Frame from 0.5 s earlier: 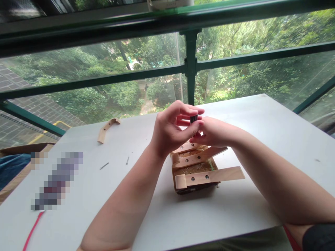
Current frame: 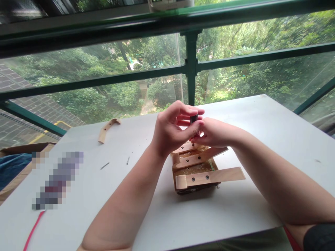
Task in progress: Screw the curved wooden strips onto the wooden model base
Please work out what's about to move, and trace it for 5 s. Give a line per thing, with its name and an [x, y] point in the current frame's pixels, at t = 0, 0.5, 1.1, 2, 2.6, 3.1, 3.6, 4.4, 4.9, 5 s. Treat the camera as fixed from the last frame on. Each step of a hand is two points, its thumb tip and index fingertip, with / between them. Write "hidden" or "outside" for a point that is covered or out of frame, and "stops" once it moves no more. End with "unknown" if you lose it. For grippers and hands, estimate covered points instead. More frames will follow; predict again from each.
left hand: [203, 127]/[196, 117] [203, 126]/[197, 117] [203, 126]/[197, 116] [204, 126]/[201, 116] [203, 126]/[203, 117] [206, 128]/[203, 114] [205, 128]/[204, 115] [206, 127]/[203, 113] [206, 127]/[205, 115] [205, 127]/[204, 116]
right hand: [195, 140]/[188, 138] [192, 142]/[187, 139] [198, 140]/[193, 142] [193, 139]/[196, 140] [196, 139]/[198, 140] unknown

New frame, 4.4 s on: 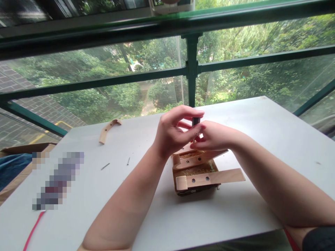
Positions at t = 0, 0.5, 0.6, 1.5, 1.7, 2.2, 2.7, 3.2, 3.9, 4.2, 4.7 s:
right hand: [195, 144]/[195, 143] [195, 142]/[190, 141] [193, 142]/[191, 141] [194, 142]/[195, 142] [193, 142]/[195, 142] [193, 143]/[197, 143] [200, 143]/[203, 143] [200, 141]/[205, 141] [198, 141]/[204, 141] [197, 141]/[201, 140] [196, 141]/[194, 141]

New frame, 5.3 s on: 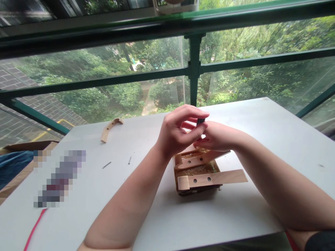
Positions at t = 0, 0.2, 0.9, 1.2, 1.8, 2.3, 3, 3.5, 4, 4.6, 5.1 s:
right hand: [199, 142]/[197, 143] [198, 142]/[194, 142] [197, 141]/[190, 139] [197, 143]/[191, 141] [202, 143]/[206, 143] [201, 143]/[203, 143] [195, 143]/[191, 140] [193, 141]/[188, 136] [196, 142]/[200, 144] [196, 142]/[185, 136] [196, 142]/[190, 140]

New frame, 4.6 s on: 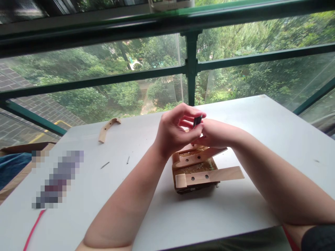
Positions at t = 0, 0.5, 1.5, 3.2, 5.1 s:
left hand: [203, 128]/[199, 119] [203, 126]/[197, 116] [200, 125]/[202, 113] [201, 126]/[196, 117] [200, 123]/[202, 110]
right hand: [194, 140]/[183, 135] [193, 140]/[188, 138] [195, 140]/[189, 141] [195, 141]/[194, 142] [196, 142]/[194, 142]

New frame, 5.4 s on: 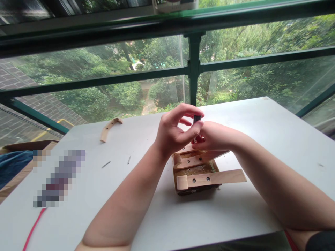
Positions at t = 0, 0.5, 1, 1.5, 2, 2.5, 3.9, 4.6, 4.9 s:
right hand: [197, 145]/[199, 145] [197, 146]/[201, 146] [196, 146]/[197, 146] [197, 145]/[200, 145] [196, 146]/[200, 146] [196, 143]/[201, 144] [196, 140]/[192, 141] [197, 141]/[191, 140] [195, 140]/[197, 143]

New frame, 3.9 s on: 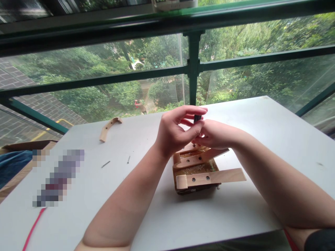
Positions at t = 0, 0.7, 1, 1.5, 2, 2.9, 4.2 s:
left hand: [204, 124]/[206, 113] [204, 123]/[203, 111] [206, 125]/[200, 113] [205, 122]/[202, 113] [206, 124]/[198, 115] stops
right hand: [195, 139]/[192, 140] [197, 141]/[190, 140] [195, 140]/[197, 142] [199, 141]/[196, 142] [197, 139]/[199, 141] stops

